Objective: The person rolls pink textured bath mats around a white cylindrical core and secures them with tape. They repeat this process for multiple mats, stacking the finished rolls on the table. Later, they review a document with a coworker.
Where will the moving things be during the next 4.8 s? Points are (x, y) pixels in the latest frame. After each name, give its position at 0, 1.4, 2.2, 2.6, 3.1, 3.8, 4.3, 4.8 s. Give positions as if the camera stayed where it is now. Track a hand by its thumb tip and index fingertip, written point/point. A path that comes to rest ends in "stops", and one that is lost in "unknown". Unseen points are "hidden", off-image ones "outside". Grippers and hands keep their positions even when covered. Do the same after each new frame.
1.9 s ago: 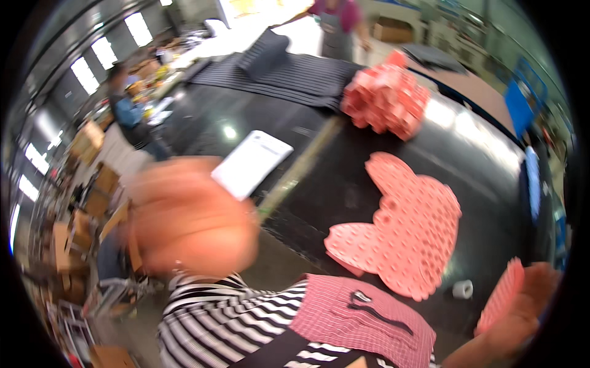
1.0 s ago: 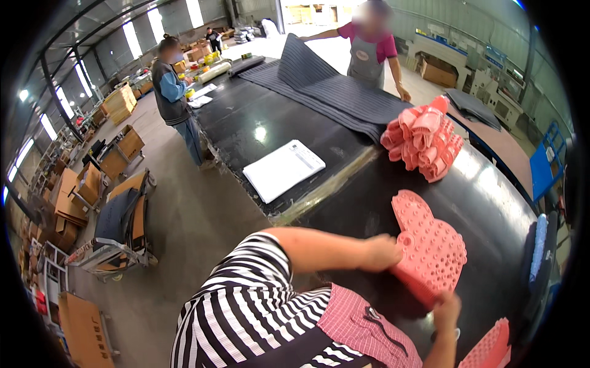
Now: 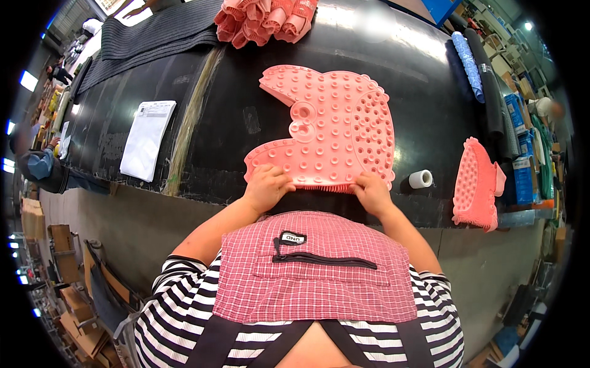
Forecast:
pink textured bath mat: (330, 131) (335, 119) (335, 112) (336, 103) (332, 103) (331, 105) (326, 142) (322, 139)
left hand: (293, 189)/(288, 182) (296, 144)/(294, 137) (303, 136)/(301, 127) (307, 120)/(303, 113) (312, 150)/(304, 122) (312, 141)/(304, 124) (311, 184)/(308, 161) (324, 179)/(321, 162)
right hand: (351, 189)/(355, 185) (344, 150)/(352, 143) (337, 155)/(350, 148) (344, 134)/(356, 129) (342, 130)/(353, 121) (340, 148)/(350, 125) (337, 188)/(347, 171) (345, 176)/(352, 155)

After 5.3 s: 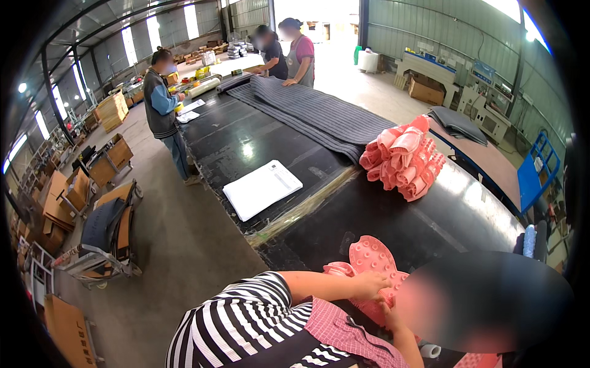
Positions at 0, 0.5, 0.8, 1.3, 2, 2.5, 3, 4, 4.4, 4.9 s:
pink textured bath mat: (380, 283) (385, 282) (386, 285) (390, 287) (390, 287) (390, 288) (390, 287) (390, 285) (391, 285) (389, 292)
right hand: (379, 304)/(390, 304) (376, 312)/(398, 299) (370, 316)/(400, 297) (374, 308)/(400, 294) (372, 308)/(401, 293) (374, 308)/(399, 294) (372, 307)/(396, 295) (373, 307)/(399, 295) (373, 306)/(398, 296) (367, 313)/(396, 299)

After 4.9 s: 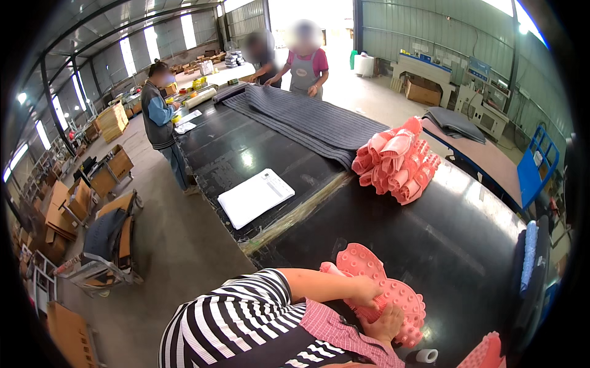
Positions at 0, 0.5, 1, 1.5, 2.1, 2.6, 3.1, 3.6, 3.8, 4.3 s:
pink textured bath mat: (382, 296) (379, 295) (377, 292) (382, 291) (370, 307) stops
left hand: (375, 309)/(373, 296) (382, 304)/(376, 293) (364, 307)/(379, 288) (363, 301)/(383, 286) (362, 313)/(371, 305) stops
right hand: (361, 318)/(390, 303) (369, 312)/(390, 303) (369, 306)/(390, 298) (375, 302)/(395, 293) (360, 324)/(384, 315) (360, 325)/(383, 319) (363, 324)/(386, 316) (362, 327)/(386, 318) (361, 327)/(385, 319) (364, 323)/(386, 316)

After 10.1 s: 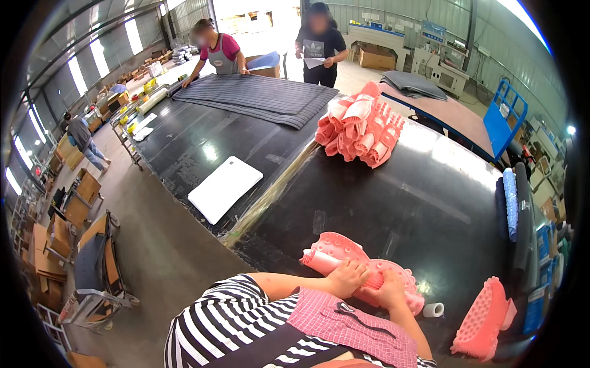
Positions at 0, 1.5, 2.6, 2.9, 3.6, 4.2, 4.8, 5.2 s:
pink textured bath mat: (364, 273) (364, 274) (365, 281) (365, 281) (367, 281) (363, 282) (377, 259) (386, 238)
small white roll of clear tape: (433, 310) (433, 310) (441, 276) (373, 273) (361, 297) (358, 288) (366, 283) (397, 215)
left hand: (360, 286)/(369, 269) (359, 287)/(370, 271) (348, 301)/(365, 272) (354, 300)/(364, 268) (372, 265)/(368, 262) (345, 277)/(352, 263) (355, 261)/(367, 239) (377, 222)/(381, 218)
right hand: (362, 291)/(381, 272) (361, 291)/(382, 272) (442, 274)/(441, 271) (372, 269)/(368, 264) (355, 289)/(391, 254) (359, 283)/(374, 258) (365, 278)/(372, 264) (396, 217)/(393, 219)

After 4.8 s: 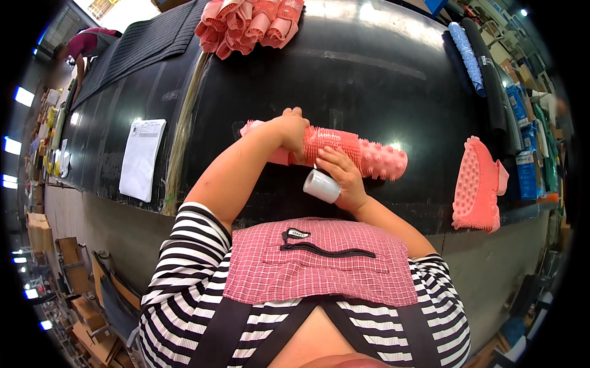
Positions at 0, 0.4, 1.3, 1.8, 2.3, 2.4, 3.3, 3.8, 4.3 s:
pink textured bath mat: (324, 150) (326, 120) (328, 163) (322, 123) (322, 97) (326, 121) (314, 127) (328, 170) (317, 125)
small white roll of clear tape: (322, 187) (328, 90) (334, 190) (329, 87) (330, 120) (337, 139) (321, 88) (331, 191) (326, 91)
left hand: (300, 161)/(304, 131) (307, 107)/(310, 101) (305, 166)/(308, 147) (311, 153)/(314, 121) (312, 113)/(307, 94) (315, 136)/(310, 118) (308, 141)/(310, 114) (311, 175)/(311, 159) (314, 155)/(313, 131)
right hand: (319, 180)/(319, 160) (328, 92)/(326, 95) (325, 182)/(327, 162) (329, 87)/(323, 88) (326, 117)/(323, 105) (331, 141)/(329, 127) (325, 83)/(319, 87) (324, 185)/(323, 168) (326, 89)/(321, 90)

